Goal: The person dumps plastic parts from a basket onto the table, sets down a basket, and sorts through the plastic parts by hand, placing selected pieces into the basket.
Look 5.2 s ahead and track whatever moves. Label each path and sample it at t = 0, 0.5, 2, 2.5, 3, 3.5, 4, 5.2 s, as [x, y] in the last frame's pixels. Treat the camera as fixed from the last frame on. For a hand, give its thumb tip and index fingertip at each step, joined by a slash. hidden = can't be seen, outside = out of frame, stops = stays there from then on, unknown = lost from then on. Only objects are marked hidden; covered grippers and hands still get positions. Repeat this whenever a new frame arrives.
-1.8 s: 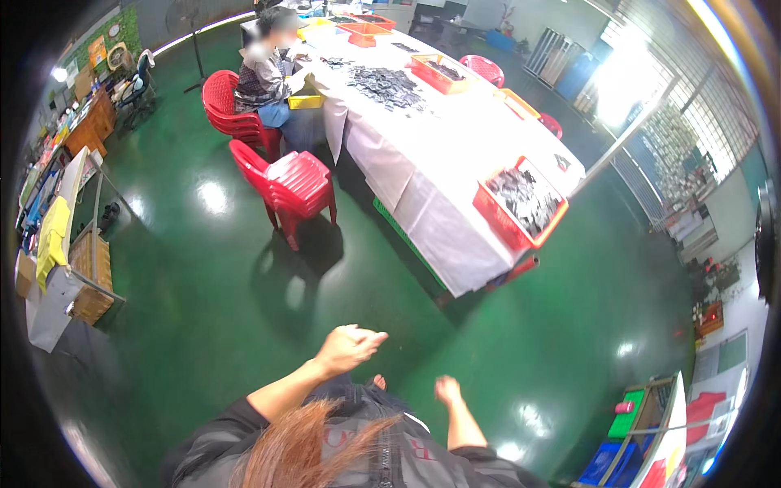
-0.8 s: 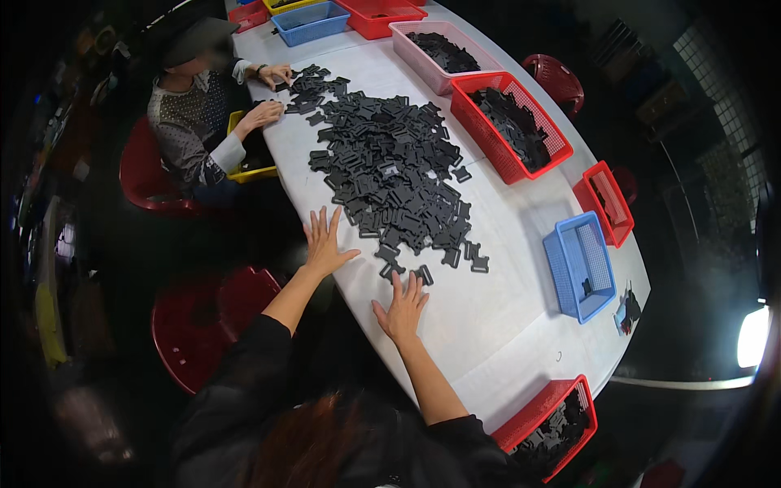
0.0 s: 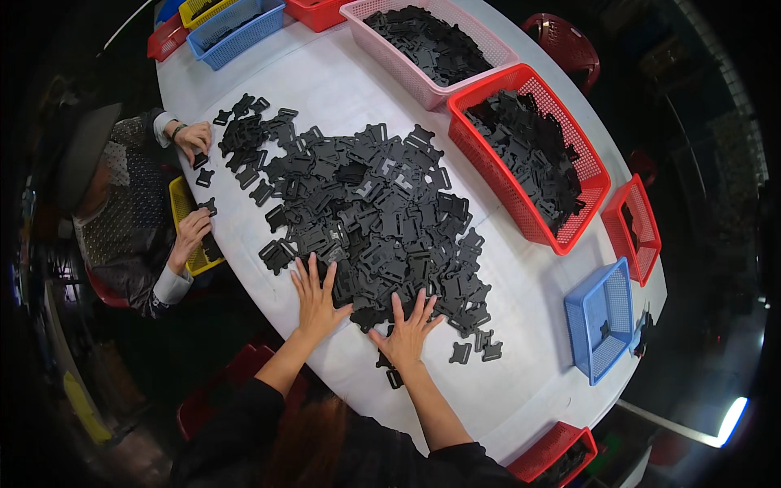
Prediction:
large pile of black plastic parts: [372, 222] [379, 202] [376, 169] [376, 169] [369, 167] [381, 171] [381, 171] [375, 172]
left hand: [355, 306]/[333, 262] [350, 279]/[340, 234] [452, 318]/[452, 290] [463, 297]/[464, 269] [433, 228]/[434, 195] [423, 273]/[425, 256] [412, 252]/[413, 244] [404, 244]/[404, 237]
right hand: [369, 331]/[394, 293] [368, 310]/[396, 266] [500, 263]/[516, 249] [474, 261]/[477, 250] [457, 189]/[463, 177] [460, 248]/[471, 231] [441, 269]/[453, 247] [440, 278]/[459, 262]

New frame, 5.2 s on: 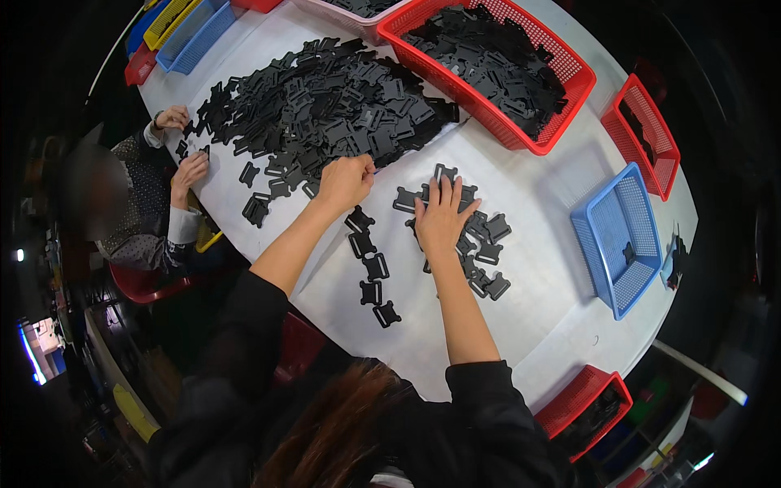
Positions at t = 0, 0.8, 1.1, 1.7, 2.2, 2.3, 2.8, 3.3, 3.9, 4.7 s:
large red plastic basket: [586, 411] [586, 411] [586, 411] [586, 411] [586, 411] [585, 436] [577, 423] [527, 441] [335, 300] [373, 274]
large pile of black plastic parts: [323, 112] [313, 78] stops
small bunch of black plastic parts: [461, 232] [490, 220] [488, 235] [498, 245] [507, 183] stops
left hand: [367, 174]/[367, 168] [385, 202]/[386, 194] [384, 239]/[385, 215] [445, 267]/[444, 222] [610, 379]/[638, 346] [615, 380]/[628, 350] [597, 370]/[607, 367] [475, 396]/[510, 368] [221, 278]/[249, 235] [270, 230]/[296, 205]
right hand: [415, 205]/[434, 187] [429, 221]/[436, 199] [452, 194]/[458, 171] [501, 369]/[529, 362] [523, 471]/[520, 465] [525, 469]/[525, 461] [521, 459]/[530, 456] [531, 466]/[559, 450] [417, 378]/[450, 338] [466, 354]/[503, 311]

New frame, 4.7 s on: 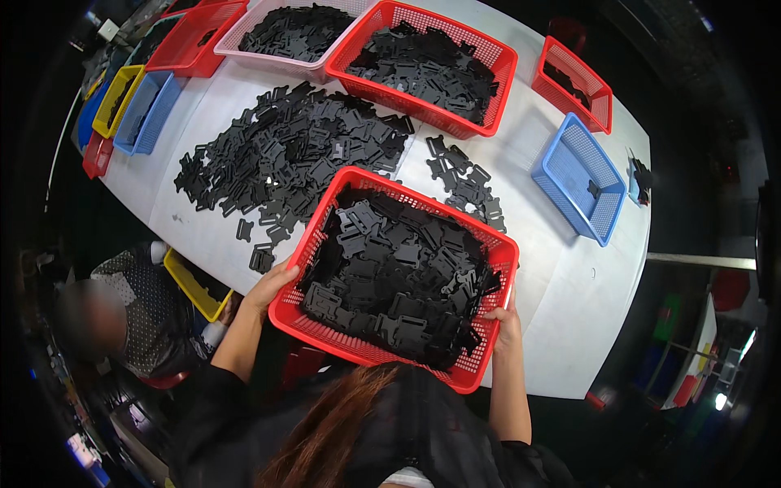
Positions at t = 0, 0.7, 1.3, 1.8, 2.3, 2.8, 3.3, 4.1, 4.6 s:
large red plastic basket: [395, 278] [398, 268] [399, 272] [397, 272] [402, 265] [398, 259] [401, 262] [419, 259] [413, 237]
left hand: [298, 275]/[309, 251] [278, 242]/[307, 247] [327, 178]/[346, 166] [332, 168]/[349, 164] [340, 165]/[357, 162] [337, 171]/[344, 158] [378, 141]/[403, 131] [338, 175]/[339, 153] [300, 174]/[297, 152]
right hand: [486, 317]/[500, 274] [496, 315]/[506, 266] [525, 254]/[506, 238] [512, 236]/[498, 227] [509, 231]/[495, 222] [506, 226]/[493, 218] [501, 228]/[488, 221] [507, 221]/[491, 216] [496, 217]/[479, 213]

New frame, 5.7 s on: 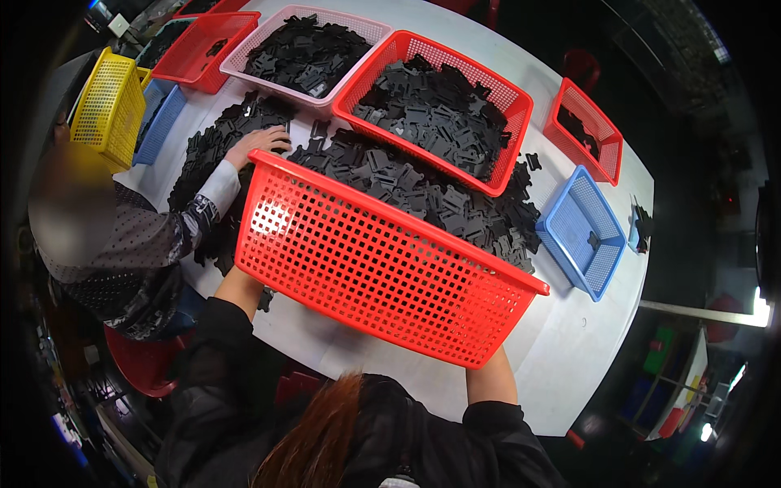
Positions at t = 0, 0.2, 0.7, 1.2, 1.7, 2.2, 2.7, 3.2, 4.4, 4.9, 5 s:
large red plastic basket: [388, 260] [399, 250] [428, 233] [437, 226] [432, 220] [425, 216] [419, 224] [414, 231] [414, 240] [551, 321] [557, 358]
single black plastic buckle: [593, 240] [593, 240] [593, 240] [593, 240] [593, 240] [593, 240] [593, 240] [593, 240] [593, 240] [605, 258] [608, 262]
left hand: [289, 165]/[300, 153] [294, 200]/[305, 191] [319, 205]/[332, 202] [320, 230]/[335, 230] [311, 253]/[330, 248] [309, 255]/[332, 248] [303, 264]/[324, 257] [300, 271]/[319, 265] [286, 284]/[302, 276] [440, 326]/[455, 306] [499, 340]/[508, 316]
right hand: [466, 260]/[446, 255] [485, 261]/[465, 253] [507, 272]/[489, 262] [502, 277]/[482, 267] [490, 277]/[469, 267] [480, 277]/[458, 279] [473, 290]/[450, 299] [465, 302]/[446, 311] [463, 317]/[438, 324] [557, 393]/[555, 378] [566, 411]/[566, 397]

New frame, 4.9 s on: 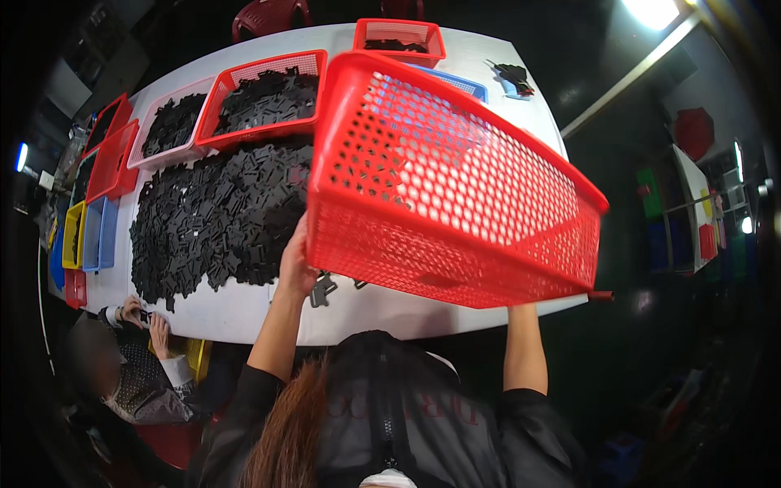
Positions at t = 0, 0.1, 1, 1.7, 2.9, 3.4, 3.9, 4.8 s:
large red plastic basket: [454, 189] [499, 222] [571, 210] [570, 201] stops
blue plastic basket: [439, 100] [439, 100] [483, 112] [491, 177] [480, 209] stops
single black plastic buckle: [472, 110] [476, 111] [520, 117] [517, 206] [454, 174] hidden hidden hidden
left hand: [308, 227]/[318, 209] [377, 215]/[381, 196] [476, 181]/[483, 179] [481, 262]/[477, 257] [454, 177]/[450, 170] [297, 91]/[303, 102] [361, 268]/[361, 260] [254, 317]/[254, 309]
right hand: [515, 249]/[502, 237] [550, 266]/[540, 254] [607, 225]/[619, 216] [517, 201]/[513, 191] [459, 177]/[451, 175] [485, 164]/[480, 162] [480, 213]/[476, 207] [323, 250]/[315, 239]

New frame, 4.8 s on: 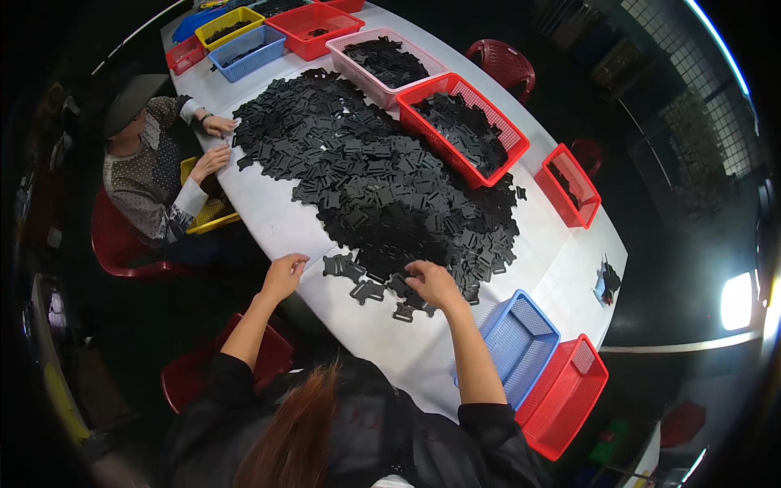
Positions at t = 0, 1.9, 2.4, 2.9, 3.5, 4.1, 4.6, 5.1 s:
handful of black plastic parts: hidden [458, 116] [460, 109] [465, 80] [390, 65] hidden hidden hidden
left hand: [306, 256]/[311, 251] [447, 126]/[461, 107] [452, 118]/[462, 99] [457, 90]/[464, 70] [388, 68]/[394, 54] [440, 135]/[454, 115] [441, 135]/[457, 124] [442, 138]/[453, 125]
right hand: [410, 274]/[411, 260] [450, 123]/[464, 110] [451, 122]/[464, 99] [455, 95]/[463, 70] [388, 75]/[394, 62] [453, 144]/[464, 127] [452, 148]/[458, 130] [453, 147]/[460, 133]

